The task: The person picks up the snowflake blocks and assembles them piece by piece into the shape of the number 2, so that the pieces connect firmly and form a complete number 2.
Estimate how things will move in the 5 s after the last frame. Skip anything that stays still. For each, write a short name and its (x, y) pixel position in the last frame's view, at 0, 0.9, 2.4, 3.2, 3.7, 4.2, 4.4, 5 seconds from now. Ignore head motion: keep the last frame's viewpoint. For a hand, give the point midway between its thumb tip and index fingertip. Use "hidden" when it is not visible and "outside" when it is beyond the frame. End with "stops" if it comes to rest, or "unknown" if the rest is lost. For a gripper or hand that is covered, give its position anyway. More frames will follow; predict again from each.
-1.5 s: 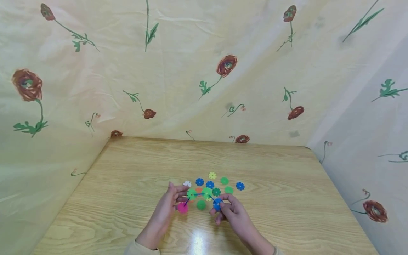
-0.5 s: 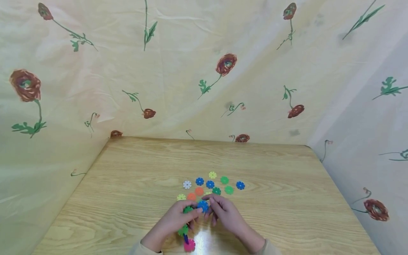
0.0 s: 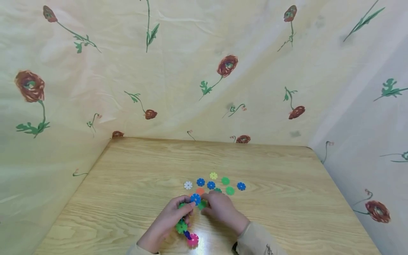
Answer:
chain of joined multicolored snowflake blocks: (182, 224) (184, 225) (185, 226) (187, 228) (187, 229) (186, 227) (187, 229) (188, 232)
light green snowflake block: (203, 205) (212, 203) (213, 204) (212, 207) (212, 207) stops
left hand: (202, 205) (205, 204) (202, 202) (207, 209) (205, 208) (201, 201) (206, 207) (209, 211)
right hand: (208, 207) (217, 207) (220, 206) (218, 207) (218, 208) (218, 208) stops

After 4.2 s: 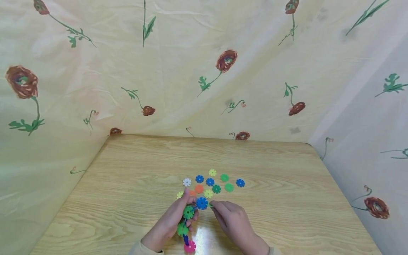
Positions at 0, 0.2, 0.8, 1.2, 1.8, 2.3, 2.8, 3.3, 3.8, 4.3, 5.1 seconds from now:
chain of joined multicolored snowflake blocks: (184, 225) (186, 227) (187, 229) (186, 229) (182, 227) (180, 229) (181, 229) (183, 228) (184, 230) (185, 232) (185, 235)
light green snowflake block: (211, 206) (211, 206) (209, 208) (206, 204) (200, 199) (200, 200) (201, 202) (205, 202) (205, 203) (206, 206) (203, 209)
dark green snowflake block: (216, 188) (216, 188) (216, 188) (216, 188) (216, 190) (216, 190) (223, 194) (215, 201) (213, 205) (212, 208) (209, 209)
left hand: (200, 199) (205, 205) (208, 208) (207, 204) (201, 202) (205, 200) (206, 201) (208, 200) (209, 202) (211, 206) (211, 212)
right hand: (217, 206) (218, 207) (217, 209) (215, 205) (220, 192) (222, 192) (226, 197) (220, 199) (218, 202) (216, 205) (215, 205)

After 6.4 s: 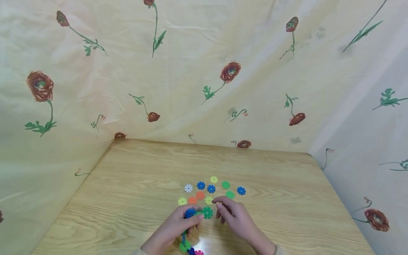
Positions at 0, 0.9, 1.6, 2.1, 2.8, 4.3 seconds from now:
light green snowflake block: (199, 212) (194, 211) (192, 207) (195, 209) hidden hidden
dark green snowflake block: (207, 212) (201, 209) (200, 205) (203, 208) (204, 211) (195, 209)
yellow snowflake block: (209, 200) (212, 204) (214, 206) (214, 206) (211, 210) (204, 209)
left hand: (210, 212) (205, 210) (204, 204) (206, 209) (208, 214) (209, 211)

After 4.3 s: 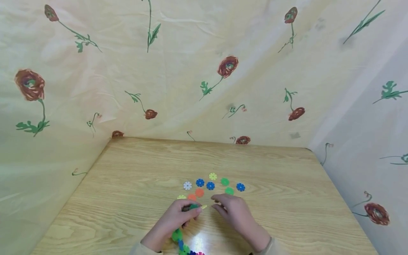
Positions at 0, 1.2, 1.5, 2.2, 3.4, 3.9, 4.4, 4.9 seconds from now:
dark green snowflake block: (194, 207) (191, 207) (191, 208) (193, 210) (199, 214) (199, 215) (200, 214) (201, 206)
yellow snowflake block: (203, 207) (201, 208) (202, 208) (203, 210) (208, 215) (208, 217) (209, 215) (211, 207)
light green snowflake block: (229, 191) (231, 199) (226, 200) (215, 208) (217, 214) (216, 215) (217, 214) (218, 207)
left hand: (209, 209) (206, 210) (206, 210) (209, 211) (213, 216) (214, 218) (216, 218) (217, 208)
right hand: (219, 202) (237, 200) (231, 204) (218, 208) (219, 213) (219, 215) (219, 214) (222, 204)

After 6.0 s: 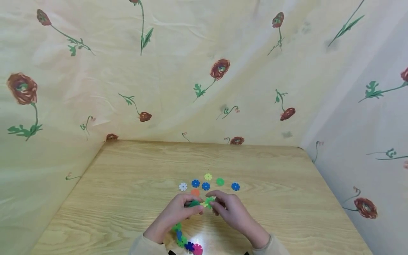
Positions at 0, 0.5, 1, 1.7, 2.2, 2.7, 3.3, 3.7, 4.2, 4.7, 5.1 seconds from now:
dark green snowflake block: (194, 204) (194, 204) (190, 204) (187, 203) (186, 203) (187, 203) (186, 203) (187, 203) stops
yellow snowflake block: (205, 205) (203, 204) (198, 203) (195, 202) (195, 202) (195, 202) (195, 201) (196, 202) (197, 203) stops
blue snowflake block: (235, 186) (235, 186) (235, 186) (236, 186) (236, 190) (235, 193) (226, 198) (222, 200) (218, 202) (215, 200) (212, 202)
right hand: (213, 200) (213, 199) (227, 193) (242, 186) (243, 191) (242, 194) (231, 200) (228, 202) (223, 204) stops

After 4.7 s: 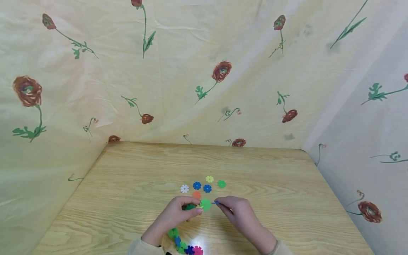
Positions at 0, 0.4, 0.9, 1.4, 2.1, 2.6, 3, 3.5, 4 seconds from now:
light green snowflake block: (206, 205) (205, 205) (205, 205) (205, 206) (206, 207) (205, 208) (206, 206) (203, 201) (199, 198)
blue snowflake block: (217, 203) (213, 204) (214, 203) (213, 204) (211, 206) (212, 207) (211, 205) (210, 201) (206, 197)
left hand: (209, 208) (209, 208) (208, 208) (209, 208) (209, 209) (209, 210) (209, 207) (211, 206) (209, 198)
right hand: (223, 204) (222, 204) (223, 204) (223, 204) (221, 206) (220, 207) (220, 205) (217, 202) (217, 196)

